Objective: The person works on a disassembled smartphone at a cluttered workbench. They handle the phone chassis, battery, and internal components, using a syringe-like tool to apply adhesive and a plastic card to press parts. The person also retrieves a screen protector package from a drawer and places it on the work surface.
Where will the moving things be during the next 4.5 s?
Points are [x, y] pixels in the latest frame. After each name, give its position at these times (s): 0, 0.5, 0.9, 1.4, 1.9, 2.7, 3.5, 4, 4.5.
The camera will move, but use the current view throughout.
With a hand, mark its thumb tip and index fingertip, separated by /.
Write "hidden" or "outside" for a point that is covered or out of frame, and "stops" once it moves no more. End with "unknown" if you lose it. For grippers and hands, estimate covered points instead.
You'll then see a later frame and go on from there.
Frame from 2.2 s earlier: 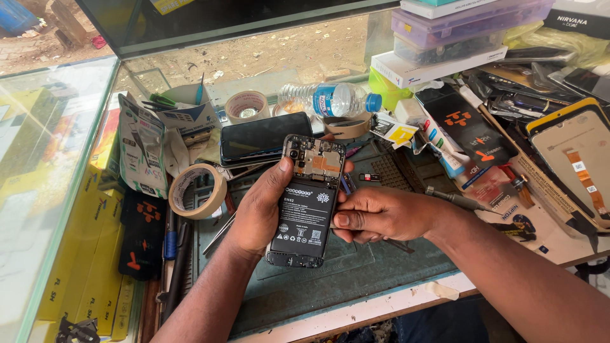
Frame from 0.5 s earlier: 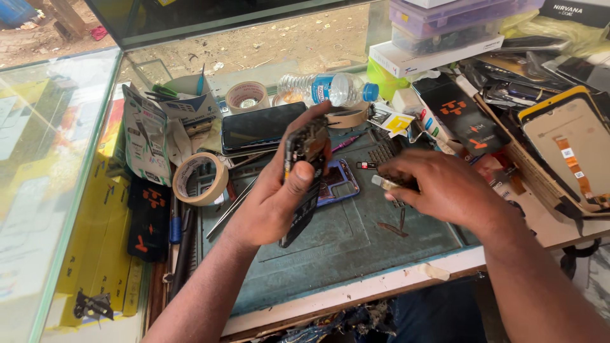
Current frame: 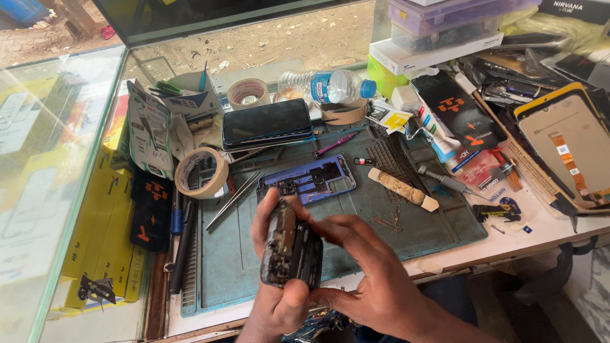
opened smartphone chassis: [286, 246] [292, 265] [294, 265] [286, 248] [275, 254] [270, 258] [275, 259] [273, 261] [273, 264]
black phone battery: [309, 255] [316, 269] [319, 270] [334, 285] [361, 230] [380, 211] [397, 215] [456, 167] [405, 157]
left hand: [295, 289]/[269, 193] [301, 306]/[289, 217] [304, 307]/[293, 220] [302, 290]/[276, 204] [256, 264]/[241, 195] [209, 245]/[236, 194] [210, 238]/[249, 189] [210, 245]/[245, 194] [211, 252]/[245, 196]
right hand: [308, 300]/[313, 226] [311, 303]/[321, 247] [310, 299]/[326, 247] [314, 298]/[327, 280] [356, 236]/[343, 227] [377, 217]/[368, 191] [397, 221]/[387, 211] [454, 170]/[453, 153] [417, 164]/[399, 146]

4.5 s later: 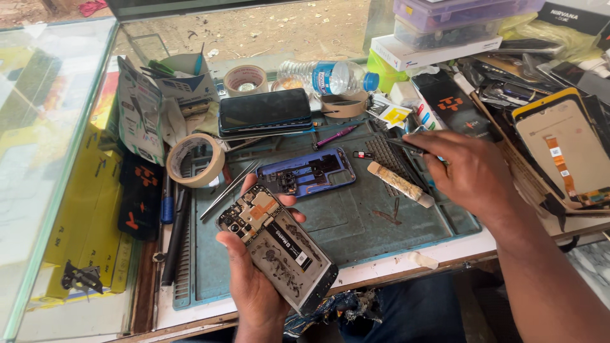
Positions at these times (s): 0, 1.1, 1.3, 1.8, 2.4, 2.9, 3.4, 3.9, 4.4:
opened smartphone chassis: [278, 249] [287, 250] [288, 251] [295, 249] [293, 249] [289, 247] [284, 247] [301, 223] [310, 224]
black phone battery: [412, 148] [408, 160] stops
left hand: [216, 233]/[249, 180] [231, 238]/[262, 181] [236, 237]/[264, 182] [252, 231]/[287, 200] [244, 235]/[274, 180] [238, 235]/[265, 179] [229, 240]/[252, 179] [275, 227]/[244, 182] [275, 253]/[252, 214]
right hand: [423, 155]/[407, 135] [303, 235]/[305, 220] [295, 233]/[294, 220] [298, 226]/[296, 212] [300, 237]/[292, 221] [332, 238]/[333, 227] [353, 256]/[349, 239] [332, 273]/[339, 193] [343, 257]/[330, 196]

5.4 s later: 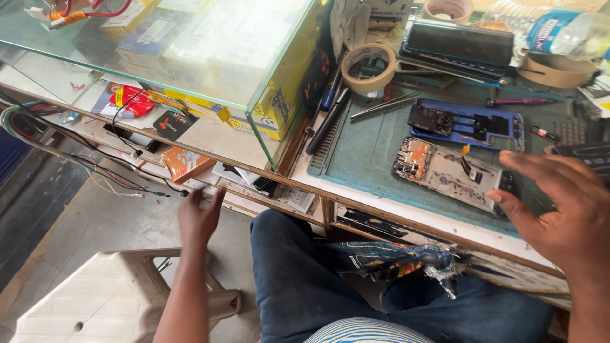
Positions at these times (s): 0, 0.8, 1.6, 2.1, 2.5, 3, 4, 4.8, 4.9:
white and blue Nipton sleeve: [234, 174] [223, 176] [369, 289] [411, 282] [413, 248] [434, 177] [388, 147] [378, 158] [376, 157]
replacement phone screen: hidden hidden hidden hidden hidden hidden [516, 271] [494, 264] [493, 265]
left hand: [222, 190]/[205, 189] [225, 176]/[218, 170] [363, 295]/[368, 248] [412, 279]/[395, 236] [425, 242]/[442, 211] [488, 175]/[475, 115] [383, 143]/[365, 111] [346, 134]/[368, 117] [345, 135]/[367, 118]
right hand: [490, 192]/[509, 161] [499, 192]/[513, 163] [403, 286]/[393, 257] [450, 322]/[446, 252] [451, 292]/[449, 252] [496, 255]/[471, 238] [544, 305]/[552, 286] [551, 328]/[557, 303] [558, 330]/[560, 303]

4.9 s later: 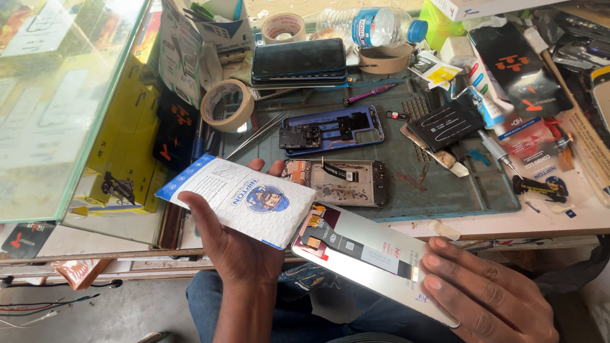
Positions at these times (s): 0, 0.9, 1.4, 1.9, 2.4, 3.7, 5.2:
white and blue Nipton sleeve: [238, 200] [251, 204] [292, 209] [289, 203] [293, 140] [295, 55] [295, 55]
replacement phone screen: [374, 260] [377, 251] [357, 265] hidden hidden hidden hidden
grey precision screwdriver: [495, 148] [495, 148] [495, 148] [495, 148] [495, 148] hidden [503, 127]
left hand: [180, 201]/[224, 162] [193, 208]/[258, 167] [267, 192]/[315, 169] [274, 191]/[319, 168] [264, 136]/[296, 114] [299, 133]/[305, 110] [312, 126]/[314, 107]
right hand: [439, 299]/[427, 277] [417, 288]/[424, 265] [356, 252]/[337, 231] [350, 245]/[338, 215] [349, 163]/[332, 153] [429, 126]/[423, 106] [504, 141]/[519, 124]

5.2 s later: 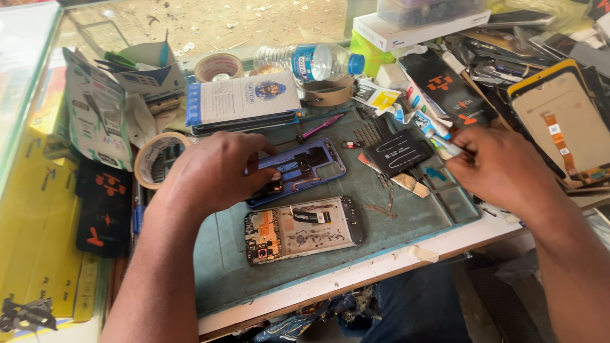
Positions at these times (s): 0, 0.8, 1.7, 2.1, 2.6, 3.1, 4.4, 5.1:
grey precision screwdriver: [448, 147] [352, 127] [340, 167] [341, 169] [359, 146] [392, 126] hidden [423, 155]
left hand: [271, 175]/[270, 154] [277, 194]/[273, 159] [281, 208]/[278, 180] [281, 208]/[278, 180] [275, 183]/[264, 168] [249, 142]/[233, 117] [259, 150]/[256, 126] [297, 207]/[301, 198]
right hand: [452, 161]/[461, 143] [361, 152]/[359, 92] [348, 194]/[329, 148] [349, 194]/[333, 149] [358, 162]/[338, 125] [386, 135]/[386, 100] [334, 190]/[323, 166] [340, 227]/[327, 216]

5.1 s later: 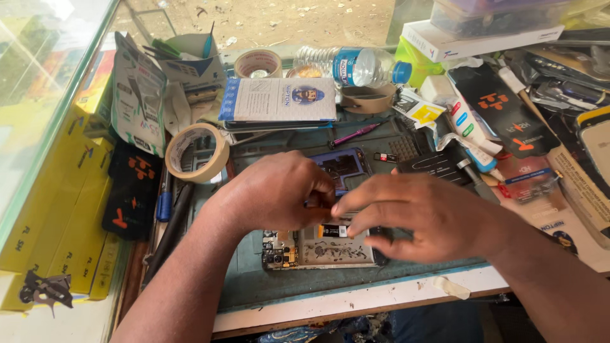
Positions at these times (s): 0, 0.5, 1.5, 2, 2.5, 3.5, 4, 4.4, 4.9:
black phone battery: [434, 167] [434, 167] [434, 167] [434, 167] [434, 171] [317, 237] [321, 237] [322, 241] [323, 245]
left hand: [325, 217]/[330, 207] [340, 223]/[343, 200] [366, 221]/[361, 205] [353, 222]/[359, 204] [320, 201]/[310, 198] [269, 180]/[266, 175] [271, 185]/[267, 177] [274, 185]/[268, 177] [273, 177]/[270, 171]
right hand: [369, 244]/[358, 232] [381, 241]/[370, 229] [400, 253]/[388, 235] [448, 176]/[445, 161] [444, 193]/[423, 158] [325, 218]/[306, 206] [327, 218]/[310, 207] [329, 229]/[314, 211] [336, 250]/[316, 216]

